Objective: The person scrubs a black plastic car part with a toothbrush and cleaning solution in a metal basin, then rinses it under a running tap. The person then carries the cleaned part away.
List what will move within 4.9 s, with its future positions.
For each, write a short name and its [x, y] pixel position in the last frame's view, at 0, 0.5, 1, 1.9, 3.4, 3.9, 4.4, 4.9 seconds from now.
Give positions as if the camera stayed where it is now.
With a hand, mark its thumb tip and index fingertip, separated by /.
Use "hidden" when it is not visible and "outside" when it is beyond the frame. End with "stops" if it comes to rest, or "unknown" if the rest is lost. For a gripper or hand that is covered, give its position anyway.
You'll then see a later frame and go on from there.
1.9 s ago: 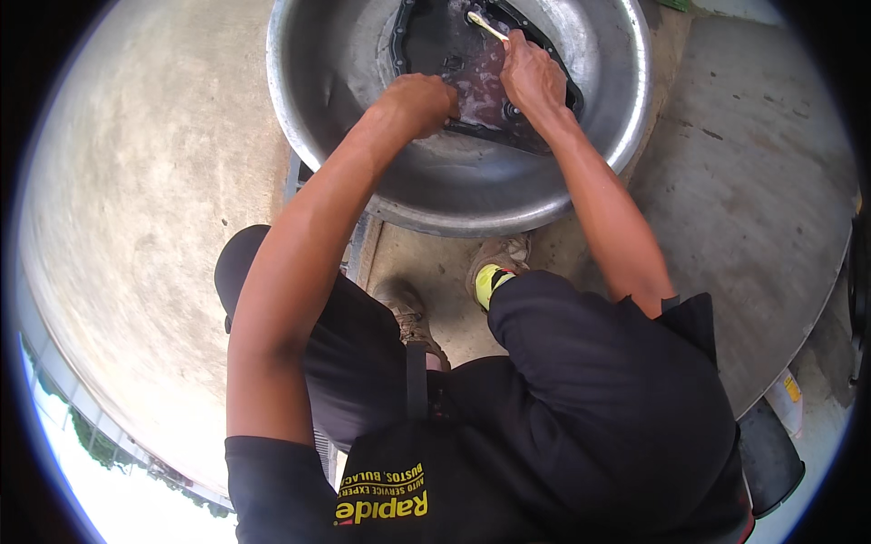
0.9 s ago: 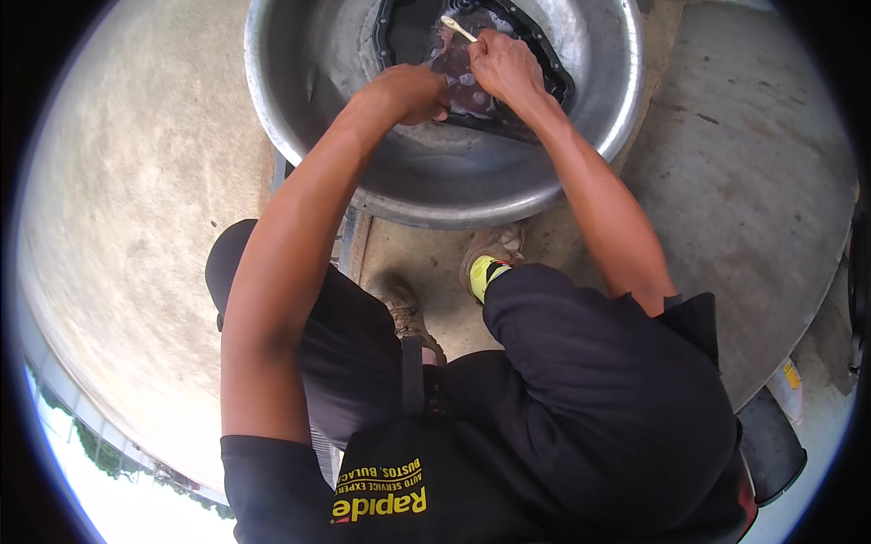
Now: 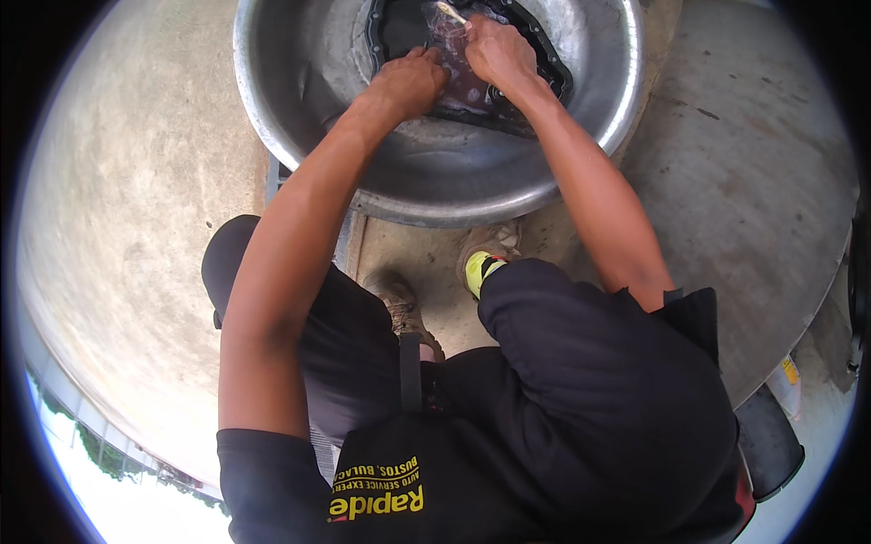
black plastic oil pan: [460, 57] [460, 57] [461, 55] [440, 48] [442, 50] [441, 46] stops
white and red toothbrush: [465, 23] [479, 17] [510, 52] [492, 96] [508, 70] [455, 44] [476, 59] [476, 59]
left hand: [436, 88]/[434, 78] [447, 85]/[456, 28] [458, 59]/[457, 18] [371, 78]/[409, 76] [411, 113]/[418, 91] [418, 61]/[420, 25] [431, 78]/[412, 31] [417, 67]/[415, 39]
right hand: [473, 30]/[479, 30] [481, 26]/[488, 30] [517, 64]/[519, 62] [509, 84]/[516, 81] [524, 71]/[537, 73] [463, 51]/[471, 44] outside outside

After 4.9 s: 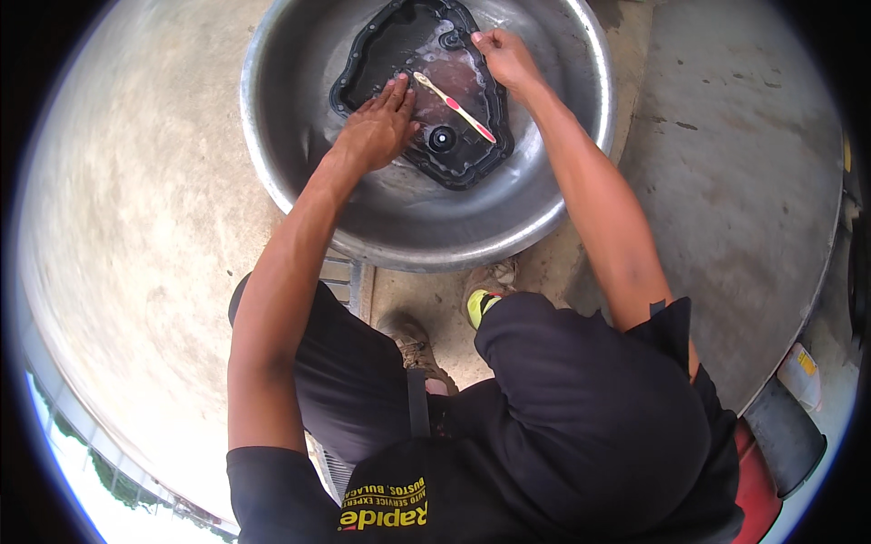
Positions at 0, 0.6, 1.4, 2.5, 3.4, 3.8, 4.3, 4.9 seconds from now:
black plastic oil pan: [429, 90] [430, 96] [436, 99] [453, 99] [446, 89] [436, 86] [436, 85] [447, 82]
left hand: [408, 119]/[403, 92] [385, 125]/[380, 127] [395, 142]/[411, 143] [445, 169]/[448, 170] [442, 158]/[432, 143] [416, 146]/[411, 138] [422, 142]/[411, 137] [425, 108]/[401, 73]
right hand: [469, 36]/[471, 39] [485, 35]/[492, 14] [486, 65]/[483, 41] [494, 48]/[487, 36] [490, 40]/[493, 21] [488, 48]/[486, 27] [485, 51]/[501, 20] [451, 100]/[432, 71]

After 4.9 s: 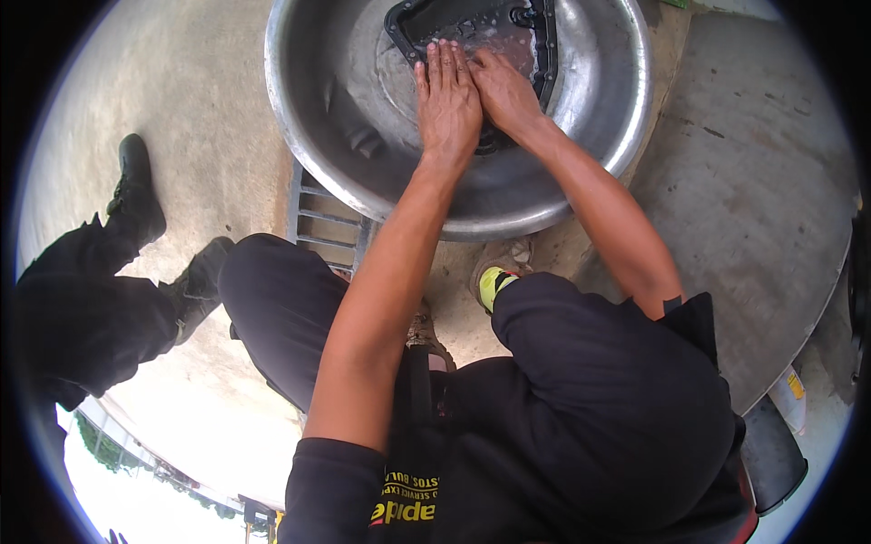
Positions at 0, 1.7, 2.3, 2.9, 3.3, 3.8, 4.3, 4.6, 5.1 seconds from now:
white and red toothbrush: hidden [458, 66] [452, 45] [427, 53] [414, 47] [429, 53] [490, 14] outside [476, 7]
left hand: [455, 79]/[435, 42] [457, 50]/[465, 21] [442, 31]/[453, 20] [403, 36]/[408, 29] [394, 28]/[395, 14] [403, 38]/[404, 35] [450, 27]/[443, 17] [466, 27]/[444, 22] [466, 28]/[453, 21]
right hand: [480, 75]/[464, 44] [466, 57]/[471, 29] [443, 60]/[461, 25] [430, 62]/[444, 17] [424, 50]/[436, 6] [414, 52]/[425, 7] [458, 44]/[474, 9] [469, 57]/[491, 21] [496, 48]/[522, 10]

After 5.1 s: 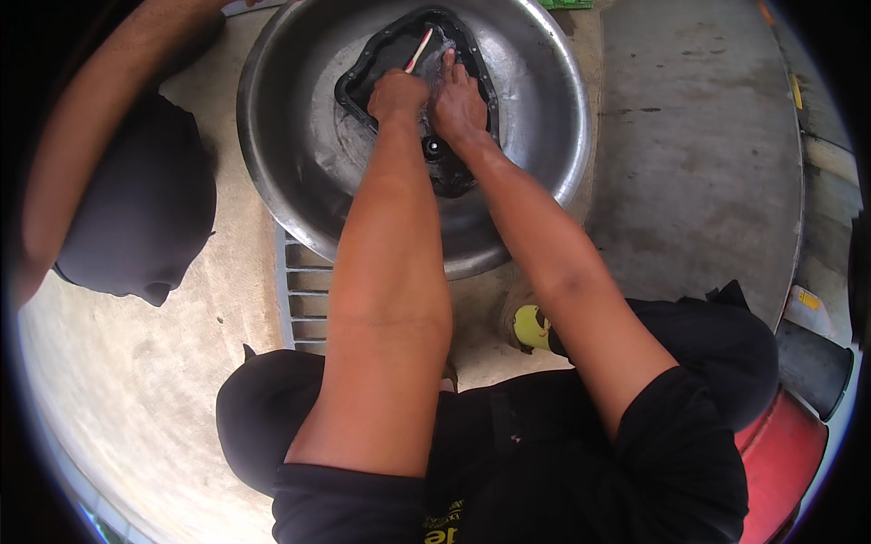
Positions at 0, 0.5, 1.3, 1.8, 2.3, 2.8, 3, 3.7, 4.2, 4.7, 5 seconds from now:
white and red toothbrush: [415, 58] [405, 52] [399, 48] [409, 57] [408, 57] [395, 26] [390, 30] [390, 43] [398, 50] [425, 70] [453, 106]
left hand: [410, 81]/[396, 78] [405, 66]/[388, 76] [399, 70]/[381, 75] [401, 81]/[388, 79] [398, 76]/[385, 77] [395, 35]/[383, 60] [391, 45]/[382, 65] [379, 63]/[375, 64] [386, 70]/[379, 73] [407, 95]/[403, 88] [434, 114]/[436, 107]
right hand: [440, 95]/[456, 53] [404, 95]/[413, 55] [403, 127]/[424, 86] [418, 112]/[453, 85] [398, 104]/[407, 68] [383, 68]/[418, 40] [395, 62]/[429, 38] [392, 97]/[393, 62] [410, 109]/[421, 75] [503, 146]/[464, 157] [483, 97]/[467, 81]

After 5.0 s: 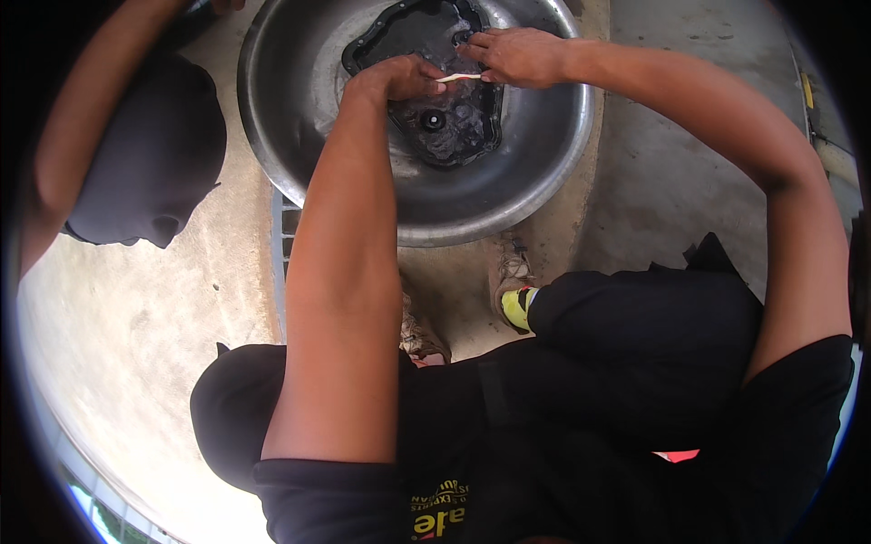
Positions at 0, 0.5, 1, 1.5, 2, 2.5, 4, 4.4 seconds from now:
white and red toothbrush: [457, 76] [490, 6] [502, 5] [438, 89] [431, 67] [400, 75] [403, 88] [396, 70]
left hand: [438, 84]/[440, 78] [475, 87]/[468, 56] [460, 72]/[448, 39] [408, 106]/[394, 70] [445, 141]/[435, 110] [415, 102]/[394, 80] [418, 110]/[400, 74] [416, 115]/[415, 87]
right hand: [486, 66]/[471, 50] [498, 6]/[508, 4] [517, 13]/[502, 2] [473, 93]/[454, 65] [454, 97]/[437, 55] [414, 98]/[405, 57] [386, 37]/[409, 1] [372, 52]/[378, 15]

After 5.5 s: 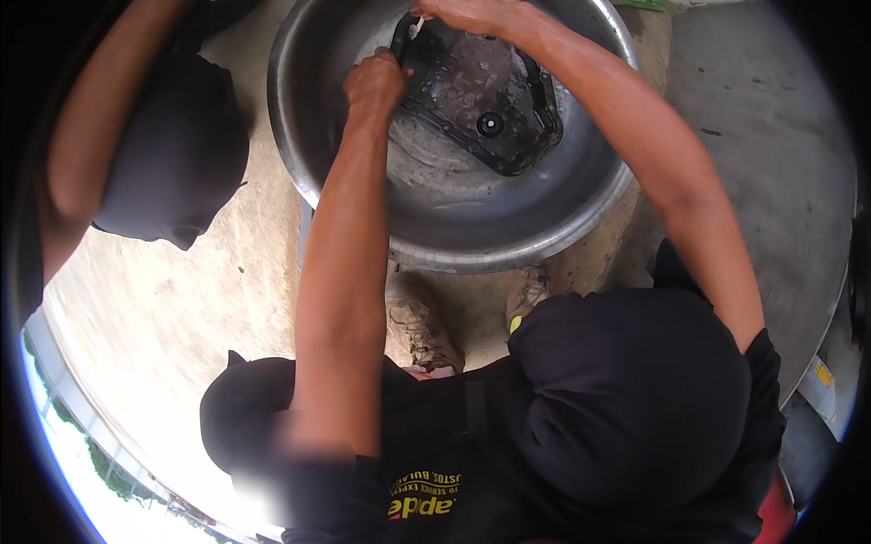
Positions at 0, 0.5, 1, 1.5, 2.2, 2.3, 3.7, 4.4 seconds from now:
black plastic oil pan: [476, 84] [493, 68] [490, 74] [504, 79] [512, 84] stops
white and red toothbrush: [422, 19] outside outside outside [539, 12] outside [537, 4] outside
left hand: [412, 68]/[386, 65] [428, 76]/[410, 60] [430, 83]/[406, 62] [438, 71]/[410, 50] [433, 49]/[424, 49] stops
right hand: [435, 8]/outside outside outside outside outside stops

